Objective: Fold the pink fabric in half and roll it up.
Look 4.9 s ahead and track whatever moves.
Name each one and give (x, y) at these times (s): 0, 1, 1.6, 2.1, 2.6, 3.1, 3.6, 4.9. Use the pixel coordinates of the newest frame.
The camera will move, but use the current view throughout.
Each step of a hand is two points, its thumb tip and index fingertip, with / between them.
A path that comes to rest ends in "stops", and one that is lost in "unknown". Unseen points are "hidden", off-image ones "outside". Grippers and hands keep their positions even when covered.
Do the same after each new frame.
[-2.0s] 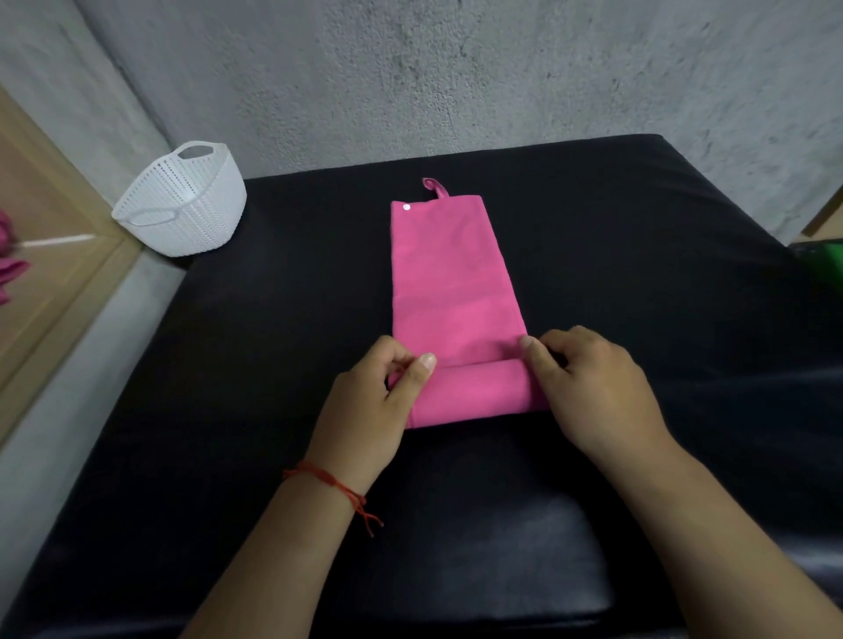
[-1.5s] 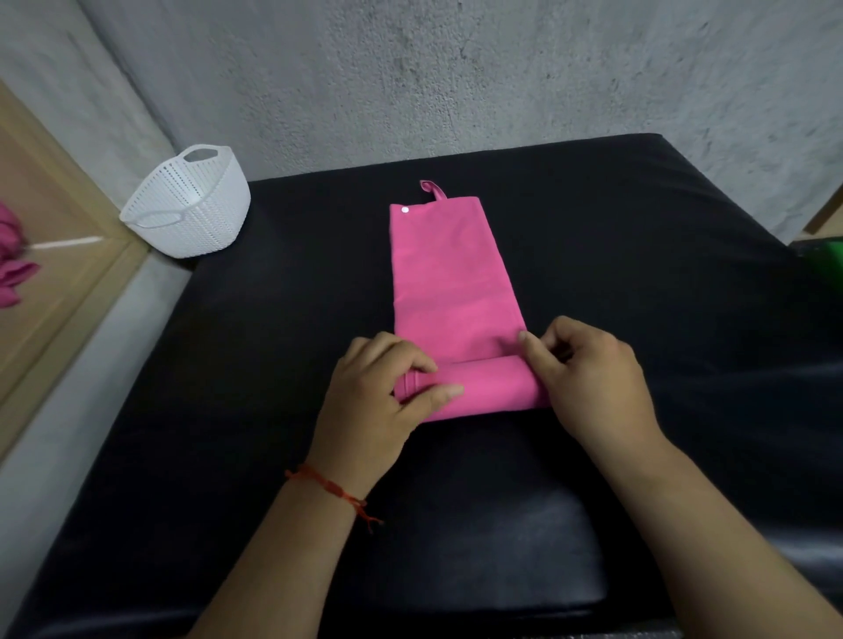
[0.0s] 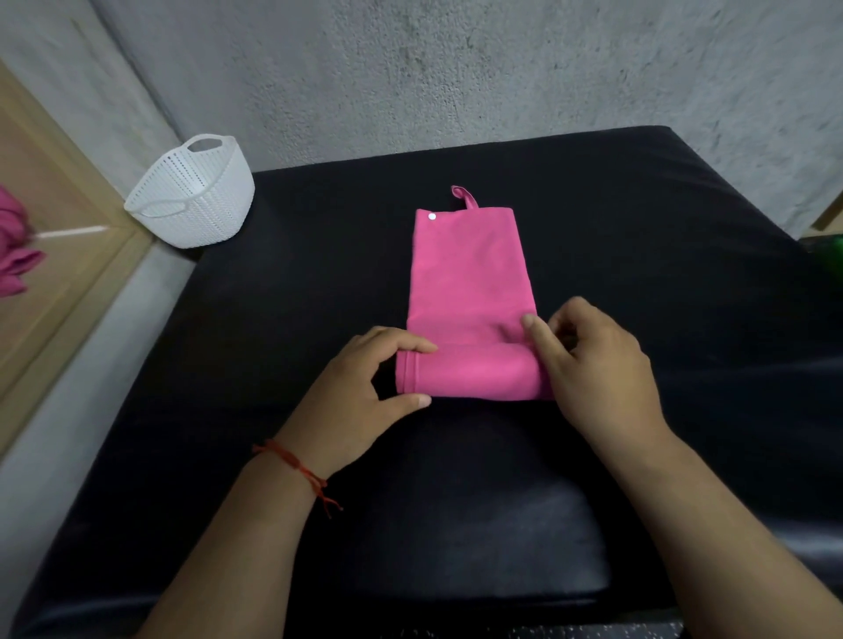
pink fabric with elastic loop: (472, 310) (480, 336) (475, 321) (485, 349) (487, 353) (487, 350) (485, 338) (487, 373)
left hand: (427, 403)/(434, 351) (424, 345)/(422, 365) (444, 383)/(441, 339) (434, 341)/(437, 378) (439, 360)/(462, 357) (430, 348)/(439, 332) (467, 376)/(460, 334) (434, 345)/(426, 322)
right hand: (530, 316)/(554, 345) (558, 324)/(556, 356) (537, 314)/(550, 347) (555, 324)/(561, 366) (557, 326)/(563, 363) (555, 322)/(562, 363) (542, 316)/(559, 349) (548, 313)/(551, 366)

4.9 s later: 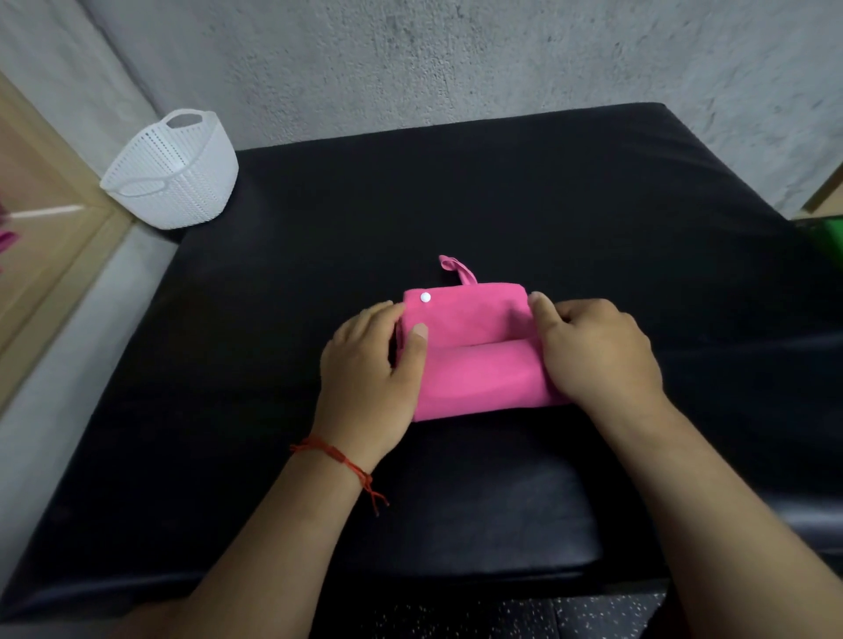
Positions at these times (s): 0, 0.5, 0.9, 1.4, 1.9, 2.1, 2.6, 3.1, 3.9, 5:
pink fabric with elastic loop: (476, 353) (477, 342) (478, 370) (460, 383) (471, 388) (468, 385) (455, 385) (485, 346) (417, 295) (429, 298)
left hand: (422, 324)/(414, 302) (447, 384)/(440, 336) (419, 317)/(414, 373) (401, 318)/(403, 356) (477, 421)/(458, 353) (463, 431)/(450, 383) (470, 430)/(467, 387) (475, 388)/(489, 276) (424, 337)/(392, 242) (409, 347)/(414, 247)
right hand: (537, 292)/(540, 345) (539, 286)/(547, 332) (535, 314)/(539, 354) (481, 322)/(498, 346) (476, 335)/(490, 351) (499, 440)/(483, 361) (480, 417)/(467, 331) (492, 299)/(494, 291) (447, 347)/(448, 349) (490, 342)/(509, 243)

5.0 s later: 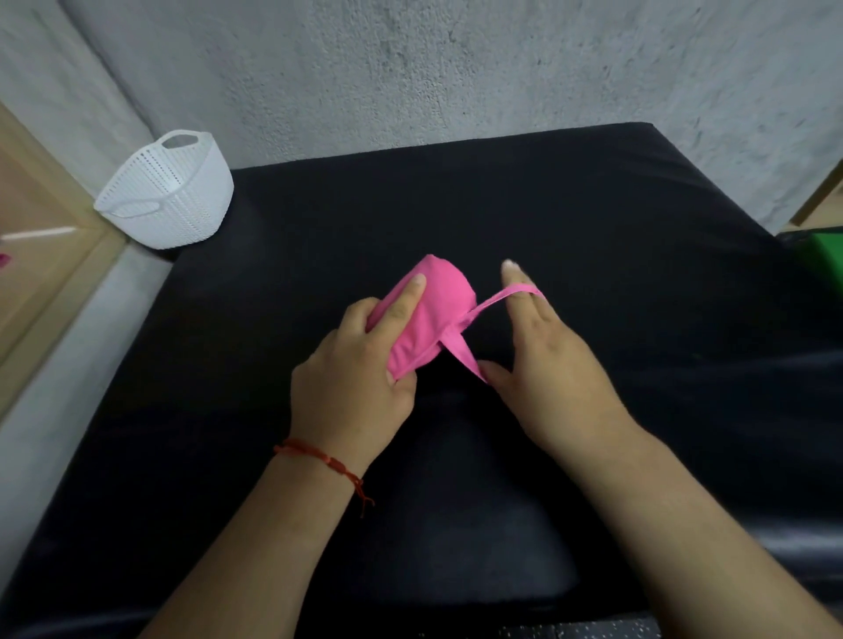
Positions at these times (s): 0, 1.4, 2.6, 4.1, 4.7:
pink fabric with elastic loop: (424, 320) (412, 312) (448, 340) (464, 396) (457, 399)
left hand: (404, 369)/(408, 271) (452, 358)/(386, 267) (431, 335)/(416, 327) (363, 339)/(373, 334) (421, 334)/(433, 368)
right hand: (486, 364)/(503, 265) (451, 337)/(449, 304) (440, 366)/(458, 282) (478, 422)/(473, 362) (478, 424)/(494, 389)

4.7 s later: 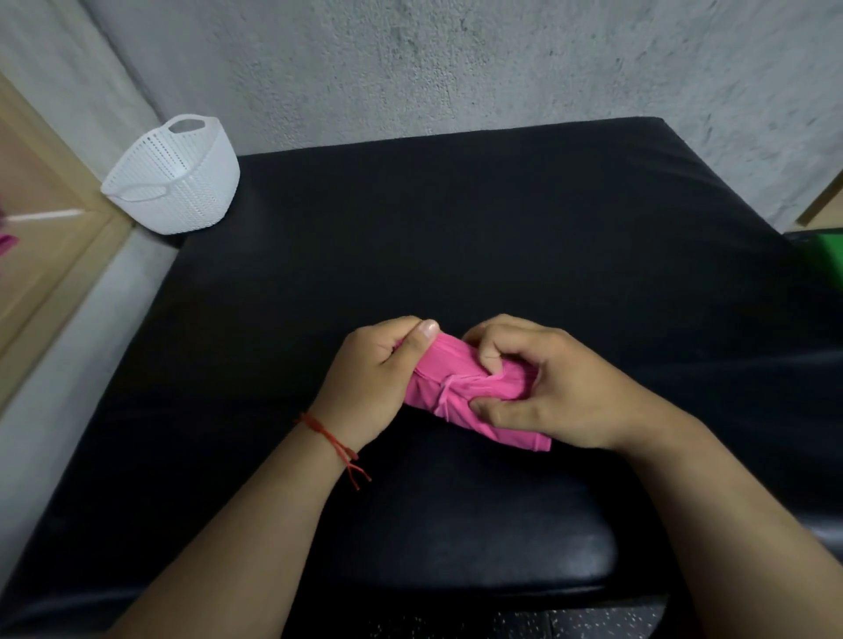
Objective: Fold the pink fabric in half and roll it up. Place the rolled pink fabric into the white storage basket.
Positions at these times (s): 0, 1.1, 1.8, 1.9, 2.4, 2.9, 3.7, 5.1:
pink fabric with elastic loop: (465, 389) (466, 385) (468, 378) (471, 375) (473, 384) (464, 374) (263, 248) (171, 166)
left hand: (430, 324)/(441, 358) (440, 339)/(442, 347) (430, 337)/(413, 355) (425, 332)/(413, 347) (396, 352)/(430, 347) (395, 341)/(412, 345) outside/(19, 280) outside
right hand: (485, 414)/(502, 380) (502, 344)/(510, 357) (493, 344)/(504, 352) (496, 340)/(504, 349) (514, 330)/(504, 333) (508, 325)/(506, 357) (111, 242)/(136, 253) outside

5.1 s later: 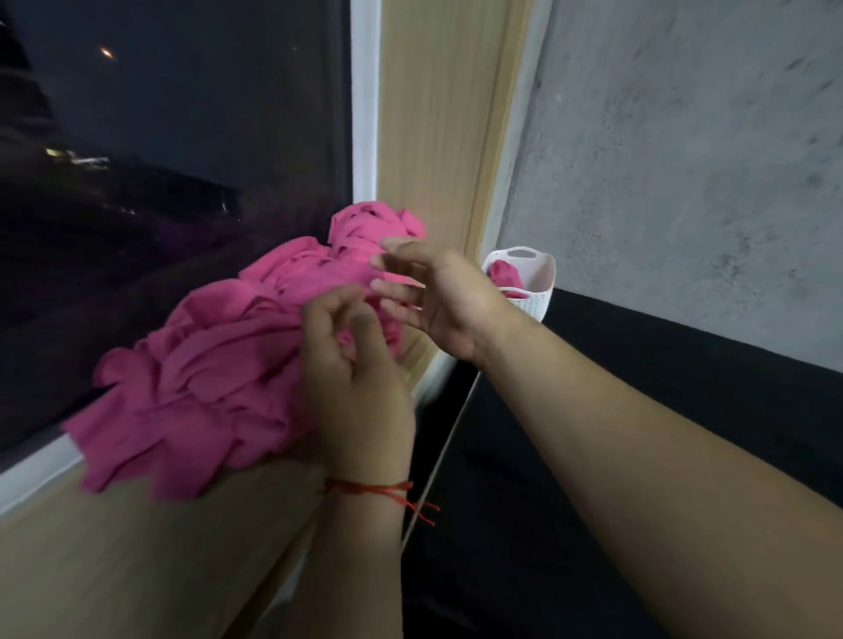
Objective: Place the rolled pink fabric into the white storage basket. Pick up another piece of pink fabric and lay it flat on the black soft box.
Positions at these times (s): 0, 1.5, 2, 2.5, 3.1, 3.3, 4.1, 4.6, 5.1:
large pink fabric: (204, 395) outside outside (776, 467) outside outside outside (841, 551) outside
left hand: (354, 308)/(359, 296) outside (720, 462)/(741, 421) (742, 522)/(735, 494) outside/(806, 608) outside/(819, 601) (787, 470)/(742, 477) (701, 442)/(660, 400) (748, 421)/(782, 449)
right hand: (389, 254)/(379, 247) outside outside outside outside outside outside (842, 562)/(841, 479) outside

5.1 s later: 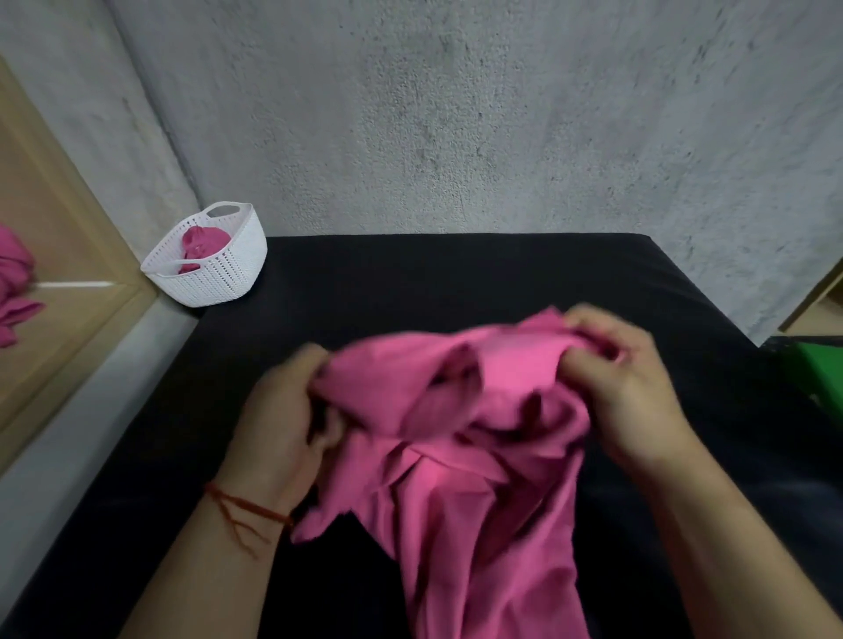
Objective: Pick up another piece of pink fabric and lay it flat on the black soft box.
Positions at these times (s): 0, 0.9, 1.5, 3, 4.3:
large pink fabric: (461, 448) (472, 425) (462, 430) (450, 480) outside
left hand: (332, 348)/(346, 371) (401, 441)/(389, 449) (445, 402)/(425, 351) (364, 484)/(324, 456) (169, 566)/(141, 507)
right hand: (543, 357)/(539, 342) (531, 369)/(526, 359) (475, 398)/(455, 331) (520, 498)/(556, 478) outside

